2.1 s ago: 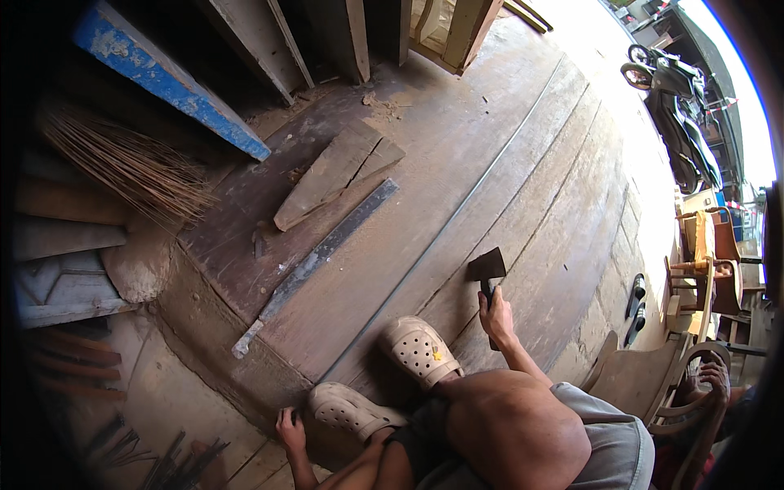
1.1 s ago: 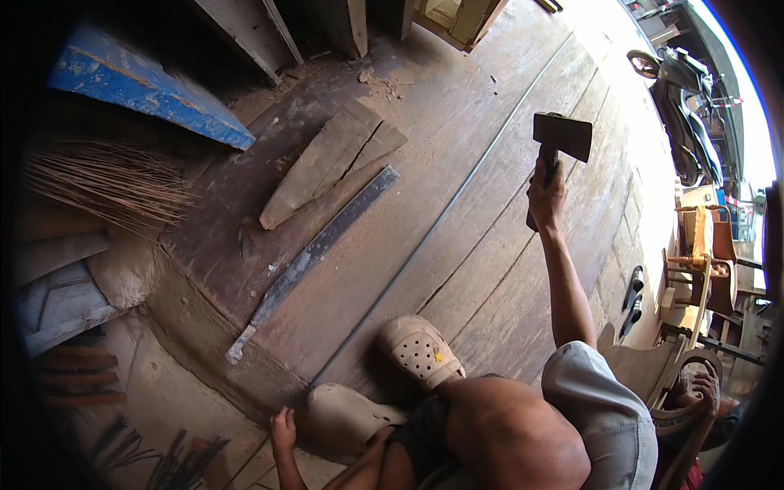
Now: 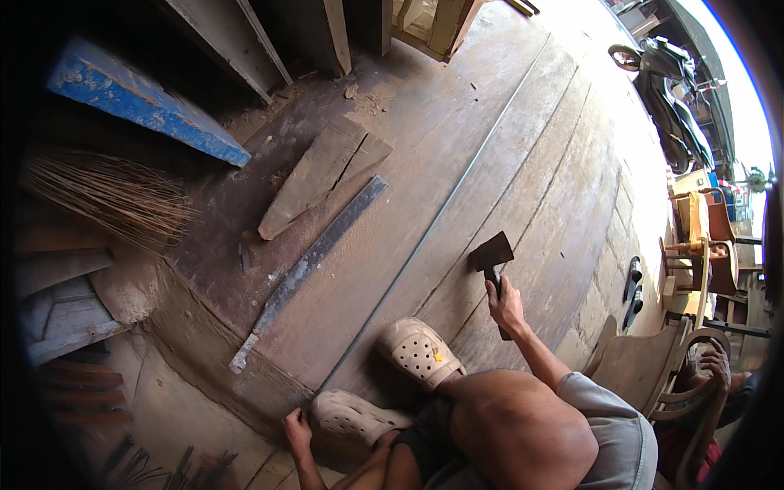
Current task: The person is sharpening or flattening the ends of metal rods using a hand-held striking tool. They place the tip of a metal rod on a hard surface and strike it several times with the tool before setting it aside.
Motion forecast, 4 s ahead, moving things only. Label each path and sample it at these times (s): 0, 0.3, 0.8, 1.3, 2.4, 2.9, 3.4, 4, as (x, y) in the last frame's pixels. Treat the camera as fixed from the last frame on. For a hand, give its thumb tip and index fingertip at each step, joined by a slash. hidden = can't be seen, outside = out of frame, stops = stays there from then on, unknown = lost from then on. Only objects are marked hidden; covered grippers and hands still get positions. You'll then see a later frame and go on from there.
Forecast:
dark hatchet-like hammer: (491, 257) (514, 161) (508, 123) (507, 157) (496, 244) (498, 152) (504, 134) (497, 125)
long thin metal rod: (431, 223) (433, 229) (435, 232) (430, 224) (434, 223) (440, 230) (439, 236) (434, 241)
left hand: (305, 409)/(301, 410) (299, 421)/(294, 419) (298, 426)/(295, 428) (297, 419)/(293, 423) (300, 424)/(296, 427) (299, 429)/(295, 434) (297, 432)/(292, 439) (291, 439)/(286, 446)
right hand: (489, 281)/(499, 285) (508, 188)/(515, 193) (508, 148)/(517, 154) (504, 178)/(513, 185) (496, 269)/(504, 274) (499, 172)/(507, 176) (504, 154)/(513, 161) (503, 145)/(513, 149)

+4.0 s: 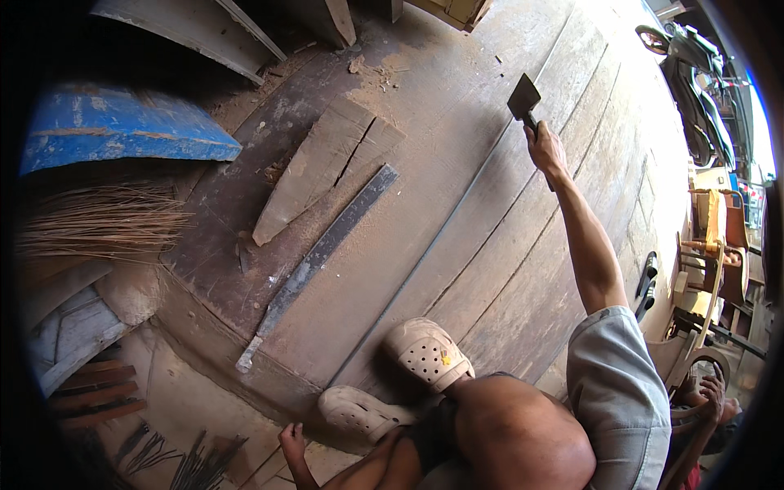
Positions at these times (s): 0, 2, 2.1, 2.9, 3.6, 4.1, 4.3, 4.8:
dark hatchet-like hammer: (524, 103) (518, 252) (519, 253) (457, 235) (451, 237) (459, 233) (463, 234) (544, 134)
long thin metal rod: (447, 220) (424, 215) (423, 216) (410, 236) (412, 241) stops
left hand: (298, 424)/(293, 431) (313, 413)/(308, 398) (313, 413)/(308, 397) (306, 410)/(305, 414) (309, 415)/(307, 411) (311, 415)/(307, 400) stops
right hand: (530, 127)/(540, 131) (511, 279)/(521, 282) (511, 279)/(521, 283) (463, 268)/(479, 263) (459, 267)/(473, 261) (456, 270)/(470, 269) (463, 268)/(475, 267) (536, 168)/(543, 170)

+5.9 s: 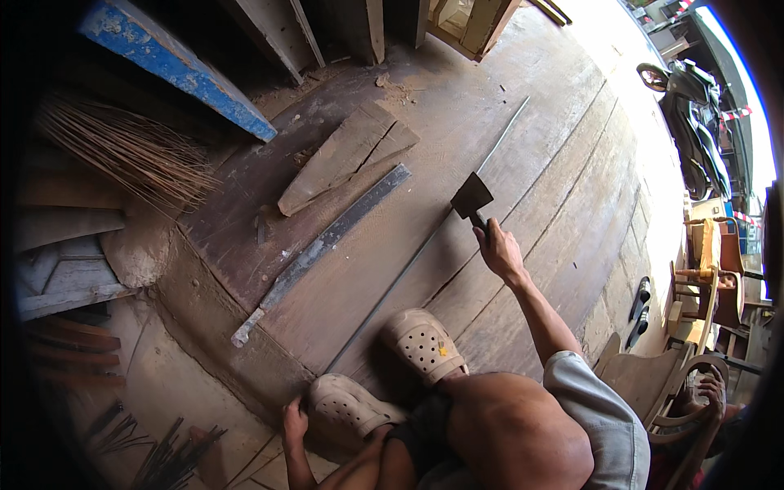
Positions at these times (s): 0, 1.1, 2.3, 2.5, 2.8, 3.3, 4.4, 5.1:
dark hatchet-like hammer: (472, 201) (471, 252) (477, 241) (514, 191) (561, 124) (500, 216) (526, 194) (523, 133)
right hand: (478, 228)/(490, 229) (470, 279)/(483, 277) (477, 271)/(488, 277) (510, 220)/(517, 227) (539, 143)/(545, 149) (500, 243)/(509, 247) (523, 223)/(530, 227) (521, 158)/(528, 165)

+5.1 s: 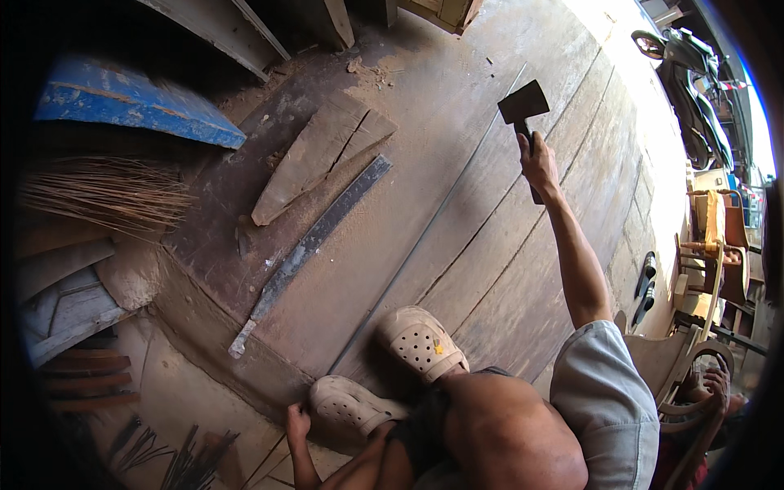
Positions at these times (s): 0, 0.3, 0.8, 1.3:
dark hatchet-like hammer: (522, 109) (522, 135) (509, 231) (509, 231)
long thin metal rod: (423, 234) (428, 233) (420, 225) (400, 261)
left hand: (305, 409)/(305, 406) (305, 402)/(304, 398) (301, 402)/(301, 396) (295, 429)/(292, 431)
right hand: (520, 136)/(529, 144) (516, 154)/(523, 163) (502, 258)/(511, 262) (503, 257)/(513, 261)

